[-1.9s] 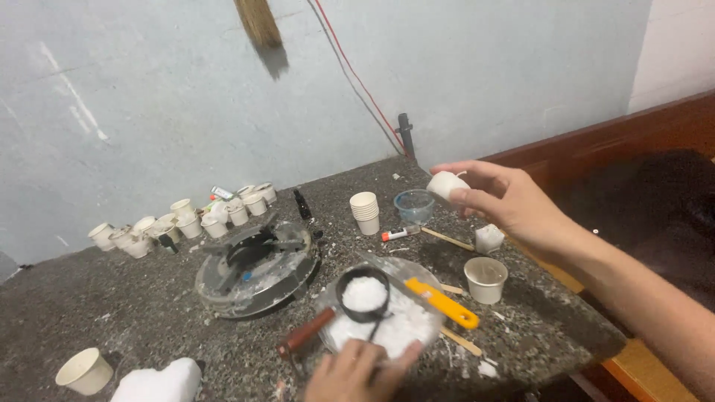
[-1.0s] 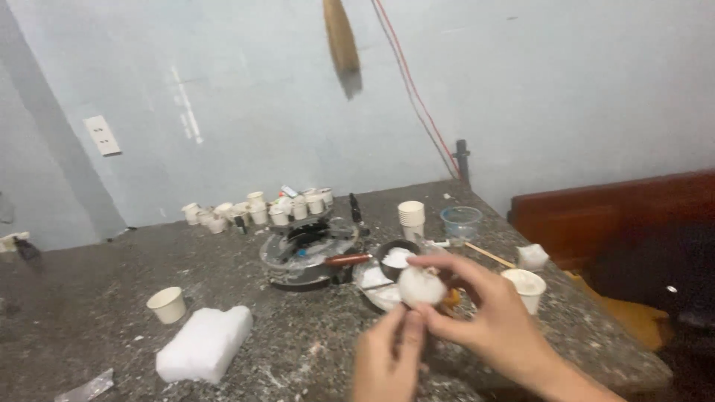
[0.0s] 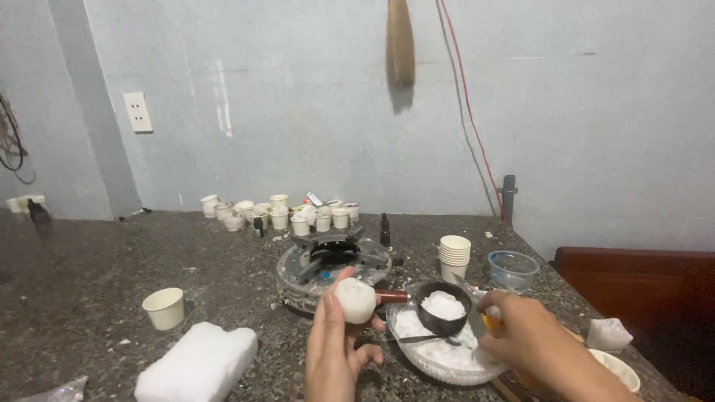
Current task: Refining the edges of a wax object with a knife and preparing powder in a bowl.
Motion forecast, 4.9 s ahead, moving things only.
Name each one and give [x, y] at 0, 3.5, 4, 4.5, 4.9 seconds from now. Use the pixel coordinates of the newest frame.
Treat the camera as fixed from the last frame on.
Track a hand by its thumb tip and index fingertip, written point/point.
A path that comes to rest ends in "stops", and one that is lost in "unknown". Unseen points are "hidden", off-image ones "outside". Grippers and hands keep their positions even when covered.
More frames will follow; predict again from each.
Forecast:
small white wax candle: [354, 300] [408, 328] [408, 332] [382, 324] [357, 304]
knife with yellow handle: [487, 319] hidden hidden [466, 330] [484, 311]
left hand: [331, 295]/[350, 271] [383, 301]/[394, 285] [385, 300]/[406, 291] [404, 314]/[380, 287] [381, 303]/[369, 280]

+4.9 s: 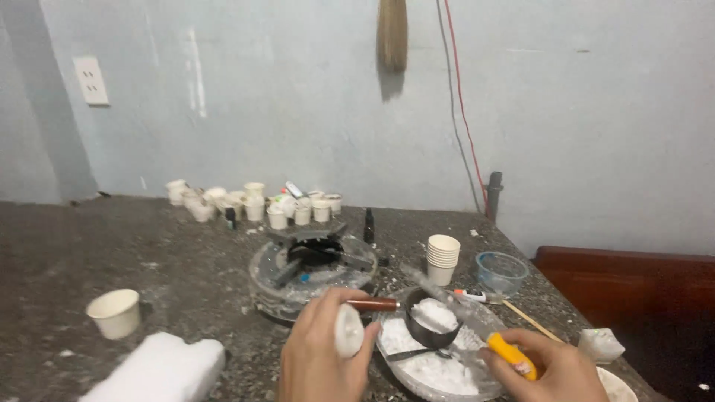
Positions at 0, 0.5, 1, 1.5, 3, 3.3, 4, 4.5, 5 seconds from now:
small white wax candle: [347, 331] [366, 305] [315, 257] [270, 253] [203, 256] [239, 287] [280, 303] [235, 303] [254, 302]
knife with yellow handle: [480, 329] [476, 328] [477, 331] [477, 339] [423, 272] [436, 275] [438, 296] [391, 284] [362, 234]
small black pan with wooden handle: [431, 317] [435, 324] [399, 275] [327, 254] [301, 257] stops
left hand: [374, 329]/[361, 302] [362, 324]/[373, 315] [331, 276]/[337, 262] [284, 265]/[282, 250] [242, 268]/[213, 252] [256, 307]/[244, 287] [299, 335]/[288, 306] [252, 332]/[244, 301] [291, 333]/[264, 302]
right hand: [491, 361]/[496, 348] [499, 367]/[490, 348] [499, 367]/[489, 365] [498, 371]/[490, 372] [438, 299]/[442, 307] [440, 296]/[458, 307] [440, 321]/[446, 332] [387, 308]/[394, 320] [351, 261]/[354, 266]

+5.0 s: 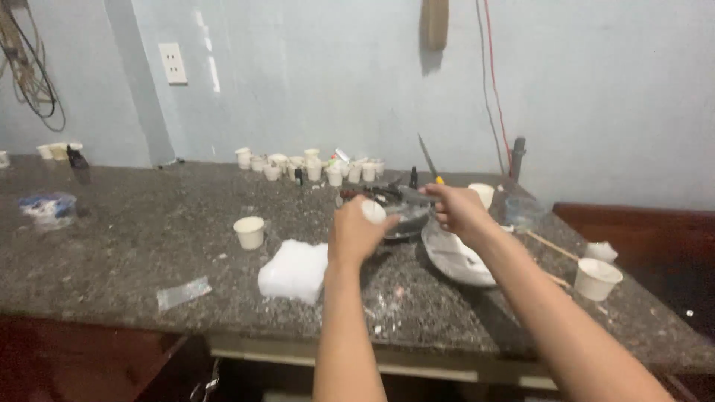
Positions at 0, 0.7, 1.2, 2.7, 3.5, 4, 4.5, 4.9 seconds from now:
small white wax candle: [373, 211] [341, 163] [298, 220] [328, 159] [394, 197] [403, 192] [395, 206] [404, 209]
knife with yellow handle: [435, 172] [380, 136] [375, 141] hidden [485, 170] [504, 143] [483, 167] [482, 177]
glass bowl of white wax powder: [460, 255] [460, 255] [460, 255] [460, 255] [460, 255] [464, 229] [458, 237] [457, 241]
left hand: [401, 226]/[376, 213] [373, 173]/[349, 173] [317, 225]/[309, 224] [341, 167]/[334, 174] [408, 205]/[394, 207] [407, 208]/[399, 200] [404, 217]/[390, 208] [411, 233]/[396, 212]
right hand: [428, 190]/[427, 195] [372, 147]/[379, 159] [361, 157]/[363, 170] [368, 117]/[360, 112] [473, 182]/[471, 194] [492, 160]/[492, 176] [484, 180]/[484, 200] [484, 194]/[484, 203]

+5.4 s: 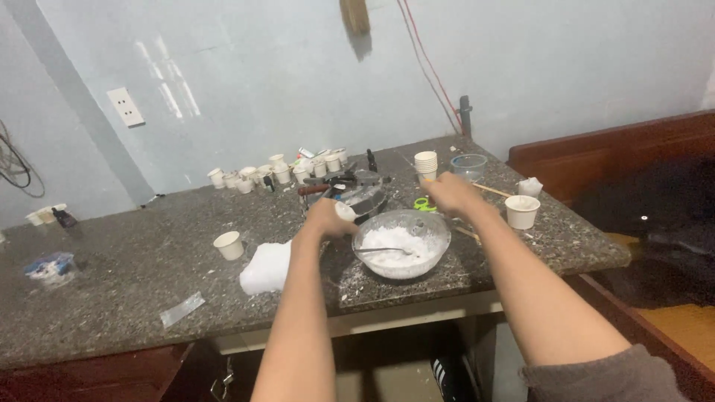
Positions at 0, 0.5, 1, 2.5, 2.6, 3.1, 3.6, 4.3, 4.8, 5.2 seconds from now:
small white wax candle: [344, 212] [362, 190] [348, 191] [360, 162] stops
knife with yellow handle: [422, 174] [386, 165] [366, 181] [354, 165] stops
left hand: [359, 239]/[349, 219] [393, 205]/[383, 196] [375, 214]/[363, 183] [334, 143]/[365, 143] [334, 141]/[366, 141] [332, 140]/[362, 141] [334, 139]/[362, 143] [335, 138]/[360, 145] [340, 139]/[362, 149] [326, 136]/[365, 144]
right hand: [421, 189]/[429, 204] [400, 183]/[391, 194] [372, 183]/[377, 187] [365, 175]/[367, 158] [366, 174]/[367, 157] [365, 175]/[364, 154] [361, 176]/[358, 150] [364, 172]/[361, 151] stops

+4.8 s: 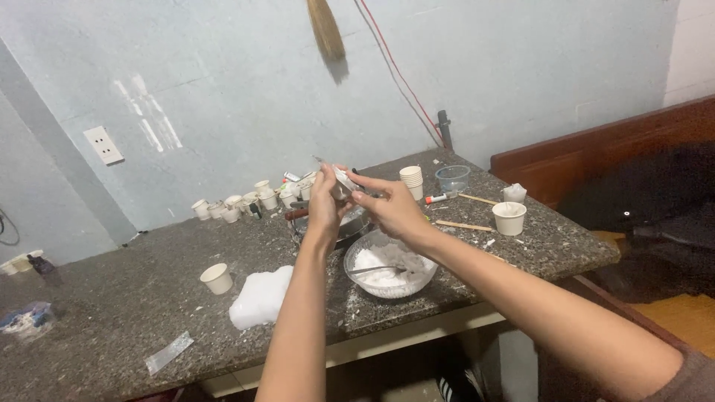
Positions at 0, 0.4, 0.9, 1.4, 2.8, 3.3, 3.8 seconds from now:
left hand: [324, 160]/[346, 168] [309, 158]/[349, 164] [302, 162]/[345, 159] [312, 164]/[354, 161] [315, 162]/[348, 163] [312, 163]/[340, 166] [324, 161]/[347, 170]

